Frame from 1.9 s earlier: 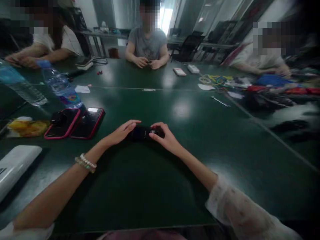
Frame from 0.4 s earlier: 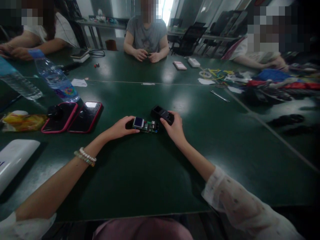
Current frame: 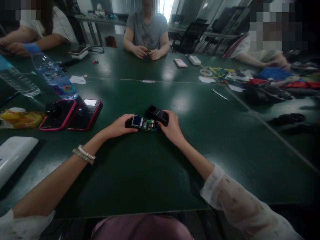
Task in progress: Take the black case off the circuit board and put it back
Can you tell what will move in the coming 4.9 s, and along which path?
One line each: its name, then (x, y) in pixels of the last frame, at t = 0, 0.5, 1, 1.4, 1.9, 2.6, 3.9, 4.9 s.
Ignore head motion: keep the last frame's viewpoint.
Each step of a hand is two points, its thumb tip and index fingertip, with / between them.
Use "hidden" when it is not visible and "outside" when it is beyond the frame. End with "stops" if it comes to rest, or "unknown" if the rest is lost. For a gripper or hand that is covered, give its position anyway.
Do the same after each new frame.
black plastic case: (158, 115) (154, 115) (147, 122) (146, 124) (147, 125) (148, 126) (148, 126) (148, 122)
left hand: (137, 130)/(140, 119) (137, 130)/(139, 120) (138, 131)/(138, 119) (138, 127)/(141, 117) (138, 128)/(141, 117) (138, 132)/(141, 118) (138, 122)/(141, 118) (135, 114)/(139, 114)
right hand: (158, 122)/(161, 111) (153, 124)/(158, 111) (148, 131)/(150, 115) (148, 133)/(148, 119) (151, 128)/(149, 117) (150, 130)/(148, 120) (150, 130)/(149, 121) (150, 123)/(152, 119)

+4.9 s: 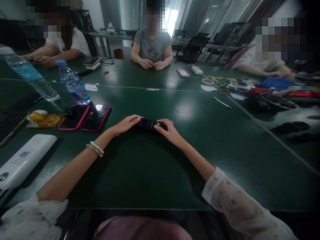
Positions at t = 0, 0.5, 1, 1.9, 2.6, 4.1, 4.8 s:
right hand: (155, 127)/(156, 123) (108, 157)/(93, 141) (137, 124)/(129, 112) (122, 135)/(121, 137) (156, 125)/(158, 118) (147, 149)/(140, 144) (155, 133)/(158, 119)

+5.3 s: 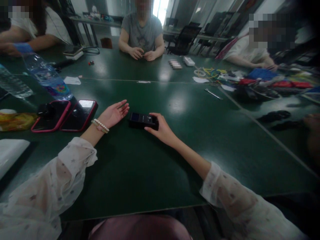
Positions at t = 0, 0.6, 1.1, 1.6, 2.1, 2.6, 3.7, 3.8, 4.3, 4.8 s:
black plastic case: (143, 121) (144, 121) (152, 111) (160, 109) (159, 109) stops
left hand: (122, 103)/(127, 101) (120, 102)/(126, 100) (126, 102)/(132, 104) (135, 128)/(141, 112) (137, 122)/(141, 113) (136, 122)/(140, 113) (138, 121)/(142, 110) (138, 121)/(142, 110) (139, 122)/(141, 111) (138, 122)/(141, 108)
right hand: (147, 128)/(149, 115) (147, 128)/(151, 115) (153, 120)/(161, 110) (160, 115)/(168, 109) (160, 115)/(167, 110) stops

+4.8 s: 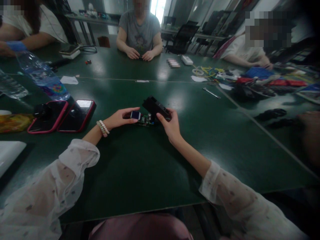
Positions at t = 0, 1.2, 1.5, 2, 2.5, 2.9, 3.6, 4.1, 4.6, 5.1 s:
black plastic case: (157, 109) (148, 113) (147, 114) (144, 120) (144, 120) (164, 102) (160, 110) stops
green circuit board with small screen: (141, 119) (140, 122) (140, 123) (141, 122) (141, 122) (141, 121) (140, 121) (140, 126) stops
left hand: (137, 122)/(140, 108) (137, 126)/(140, 112) (137, 126)/(140, 108) (137, 126)/(141, 110) (137, 127)/(141, 111) (136, 128)/(141, 110) (137, 129)/(142, 111) (128, 100)/(128, 94) (184, 171)/(186, 152) (155, 124)/(156, 116)
right hand: (158, 114)/(165, 109) (151, 120)/(158, 109) (150, 121)/(156, 110) (147, 128)/(149, 116) (147, 127)/(150, 115) (165, 111)/(174, 104) (161, 116)/(167, 108) (172, 104)/(177, 101) (153, 70)/(155, 67) (157, 94)/(159, 89)

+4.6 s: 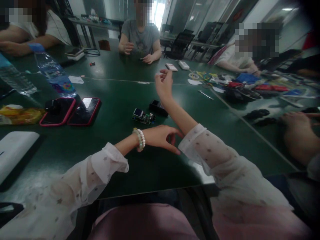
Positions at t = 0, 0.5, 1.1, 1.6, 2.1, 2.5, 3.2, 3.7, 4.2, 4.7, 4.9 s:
black plastic case: (158, 108) (158, 108) (159, 108) (155, 107) (142, 116) (143, 116) (144, 116) (144, 116) (155, 103) (161, 108) (161, 108)
left hand: (182, 156)/(184, 142) (157, 118)/(158, 112) (136, 123)/(136, 114) (136, 122)/(135, 114) (137, 125)/(137, 107) (137, 123)/(136, 113) stops
right hand: (155, 72)/(157, 69) (159, 93)/(160, 89) (160, 114)/(164, 101) (155, 114)/(158, 103) (146, 125)/(146, 110) (147, 124)/(147, 111) (148, 123)/(147, 111) (148, 123)/(147, 111) (157, 114)/(162, 100) (162, 114)/(166, 104) (162, 114)/(166, 104)

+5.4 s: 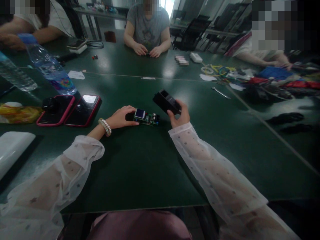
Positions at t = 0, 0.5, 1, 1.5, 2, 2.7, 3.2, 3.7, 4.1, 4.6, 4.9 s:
black plastic case: (167, 103) (151, 112) (148, 117) (148, 117) (148, 117) (149, 118) (152, 115) (164, 107) (163, 110) (163, 110) (161, 105)
right hand: (167, 112)/(175, 100) (156, 121)/(159, 105) (151, 125)/(154, 109) (151, 124)/(155, 109) (151, 124)/(153, 112) (151, 126)/(155, 113) (153, 122)/(158, 110) (164, 113)/(173, 105) (163, 116)/(172, 107) (163, 116)/(170, 107) (162, 114)/(170, 103)

